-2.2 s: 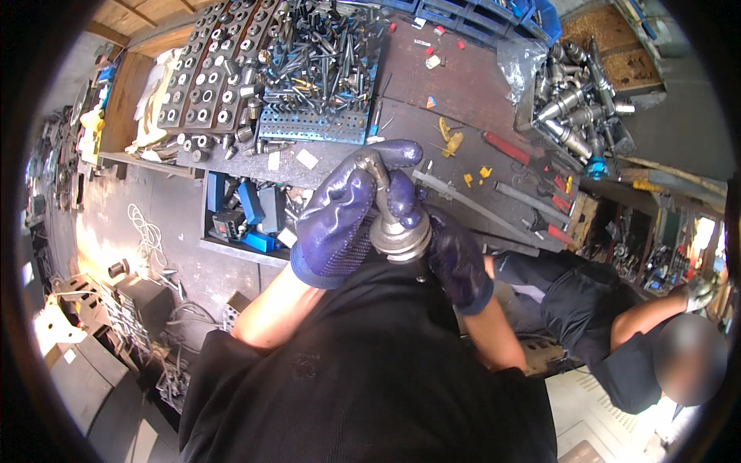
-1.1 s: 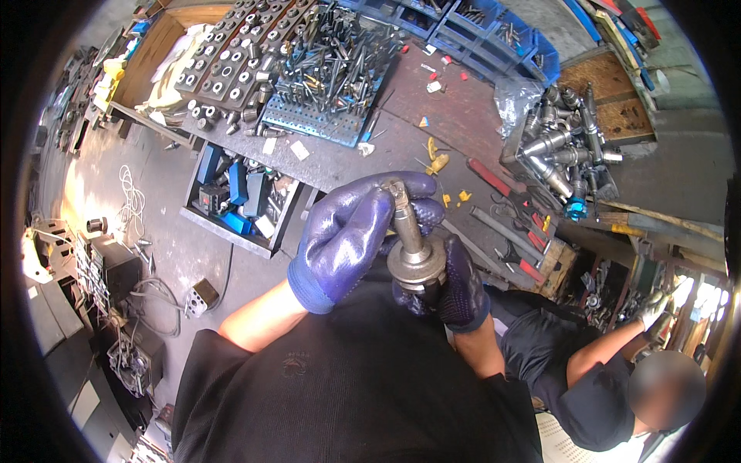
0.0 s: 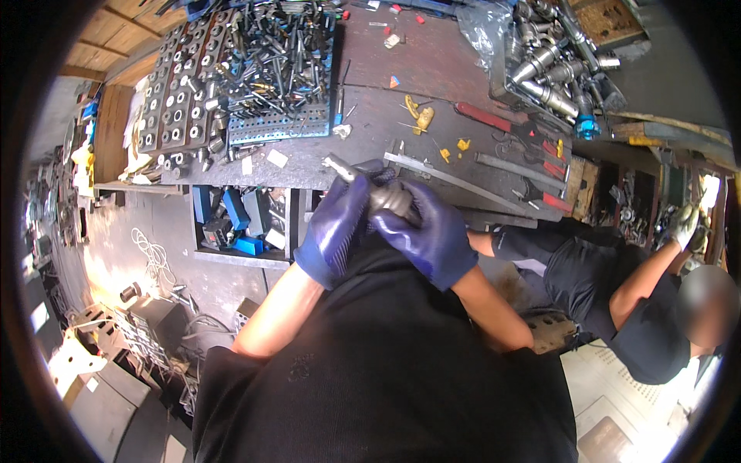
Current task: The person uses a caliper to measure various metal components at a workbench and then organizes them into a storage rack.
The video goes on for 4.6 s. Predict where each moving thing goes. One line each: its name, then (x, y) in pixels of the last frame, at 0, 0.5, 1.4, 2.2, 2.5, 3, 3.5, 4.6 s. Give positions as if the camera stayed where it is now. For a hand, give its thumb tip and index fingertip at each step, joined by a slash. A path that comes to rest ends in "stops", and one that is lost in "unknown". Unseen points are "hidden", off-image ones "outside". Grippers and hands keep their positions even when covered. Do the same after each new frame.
steel tapered tool holder: (386, 197) (351, 182) (369, 145) (367, 149) stops
steel vernier caliper: (446, 177) (446, 177) (449, 178) (440, 174) (440, 178) (491, 193) (465, 179) (459, 170)
left hand: (359, 181)/(375, 170) (343, 143)/(354, 147) (376, 137)/(361, 130) (366, 169)/(346, 135) (361, 184)/(341, 152) (357, 182)/(340, 153) (331, 181)/(327, 161) (328, 152)/(322, 156)
right hand: (379, 217)/(394, 186) (402, 221)/(409, 194) (460, 193)/(467, 175) (457, 182)/(455, 174) (455, 197)/(453, 180) (476, 207)/(481, 194) (451, 181)/(462, 166) (443, 178)/(461, 159)

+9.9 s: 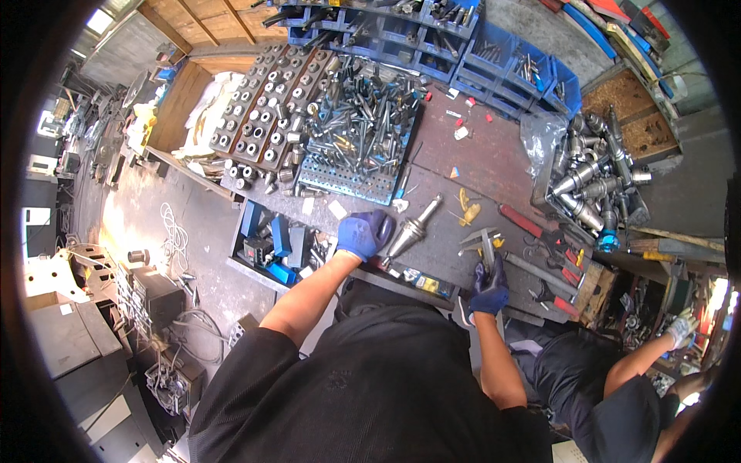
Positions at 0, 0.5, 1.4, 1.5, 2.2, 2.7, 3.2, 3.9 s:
left hand: (388, 221)/(381, 221) (389, 221)/(381, 222) (390, 221)/(381, 220) (390, 221)/(382, 220) (389, 220)/(380, 220) (386, 219)/(379, 220) (386, 219)/(379, 220) (314, 97)/(311, 82)

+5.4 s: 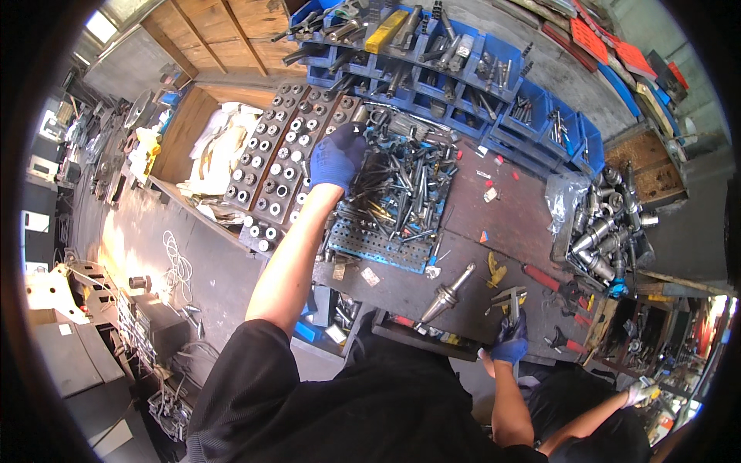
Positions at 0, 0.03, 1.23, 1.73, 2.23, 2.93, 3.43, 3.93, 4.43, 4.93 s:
long dark metal rod: hidden hidden (340, 123) (347, 137) (353, 188) (326, 151) hidden hidden hidden hidden
short dark cylindrical cutting tool: hidden hidden hidden hidden hidden hidden hidden (337, 142) (333, 192) (420, 326)
left hand: (359, 141)/(360, 126) (358, 140)/(360, 126) (347, 129)/(345, 117) (351, 136)/(347, 120) (345, 172)/(349, 149) (336, 127)/(332, 118) (355, 146)/(346, 136) (375, 151)/(359, 137) (321, 190)/(338, 170) (429, 335)/(437, 324)

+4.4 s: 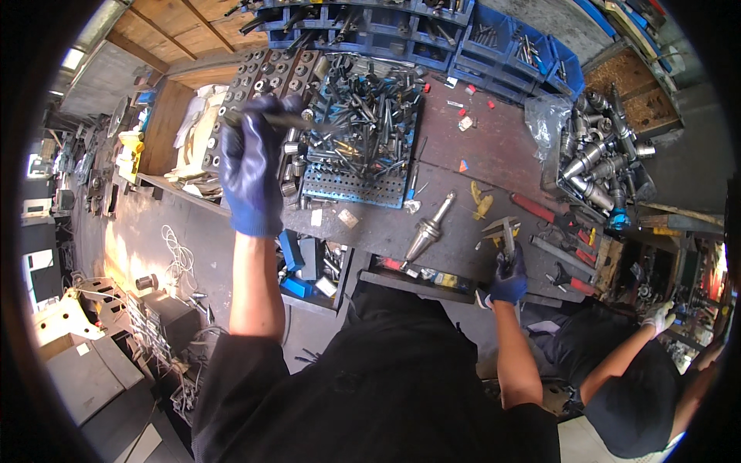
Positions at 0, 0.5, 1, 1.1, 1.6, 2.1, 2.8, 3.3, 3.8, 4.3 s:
steel vernier caliper: (509, 245) (505, 252) (474, 273) (473, 277) (479, 291) (487, 295) (509, 272) (499, 267) (491, 274) (476, 290)
short dark cylindrical cutting tool: (269, 119) (397, 260) (406, 276) (410, 279) (413, 294) (404, 289) (376, 232) (300, 97) hidden hidden
left hand: (255, 118)/(273, 100) (406, 269)/(416, 257) (413, 285)/(429, 273) (414, 291)/(430, 279) (420, 305)/(440, 289) (412, 299)/(430, 283) (387, 238)/(392, 216) (316, 101)/(314, 88) (322, 104)/(318, 96) (319, 101)/(316, 84)
right hand: (502, 255)/(516, 241) (497, 271)/(513, 249) (470, 299)/(483, 272) (470, 303)/(483, 275) (474, 312)/(492, 281) (475, 318)/(498, 281) (497, 296)/(515, 277) (488, 297)/(505, 275) (482, 301)/(500, 279) (466, 309)/(485, 292)

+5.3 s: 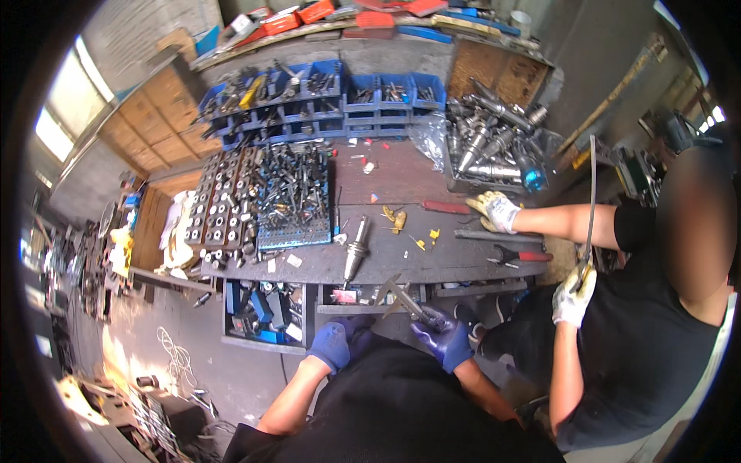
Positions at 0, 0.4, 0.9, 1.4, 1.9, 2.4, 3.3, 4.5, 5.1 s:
steel vernier caliper: (417, 311) (398, 344) (335, 377) (244, 421) (201, 409) (143, 378) (118, 376) (133, 366) (133, 368)
short dark cylindrical cutting tool: hidden (350, 378) (303, 401) (230, 448) (205, 443) (157, 414) (123, 400) hidden hidden
left hand: (367, 333)/(368, 322) (359, 380)/(359, 370) (315, 411)/(299, 394) (238, 447)/(223, 440) (202, 436)/(199, 436) (153, 409)/(158, 412) (121, 397)/(125, 402) (148, 404)/(149, 410) (146, 406)/(145, 408)
right hand: (412, 326)/(418, 306) (400, 360)/(398, 339) (340, 394)/(336, 371) (248, 431)/(239, 415) (204, 416)/(200, 410) (146, 385)/(144, 385) (118, 380)/(120, 378) (130, 366)/(133, 363) (131, 368)/(134, 366)

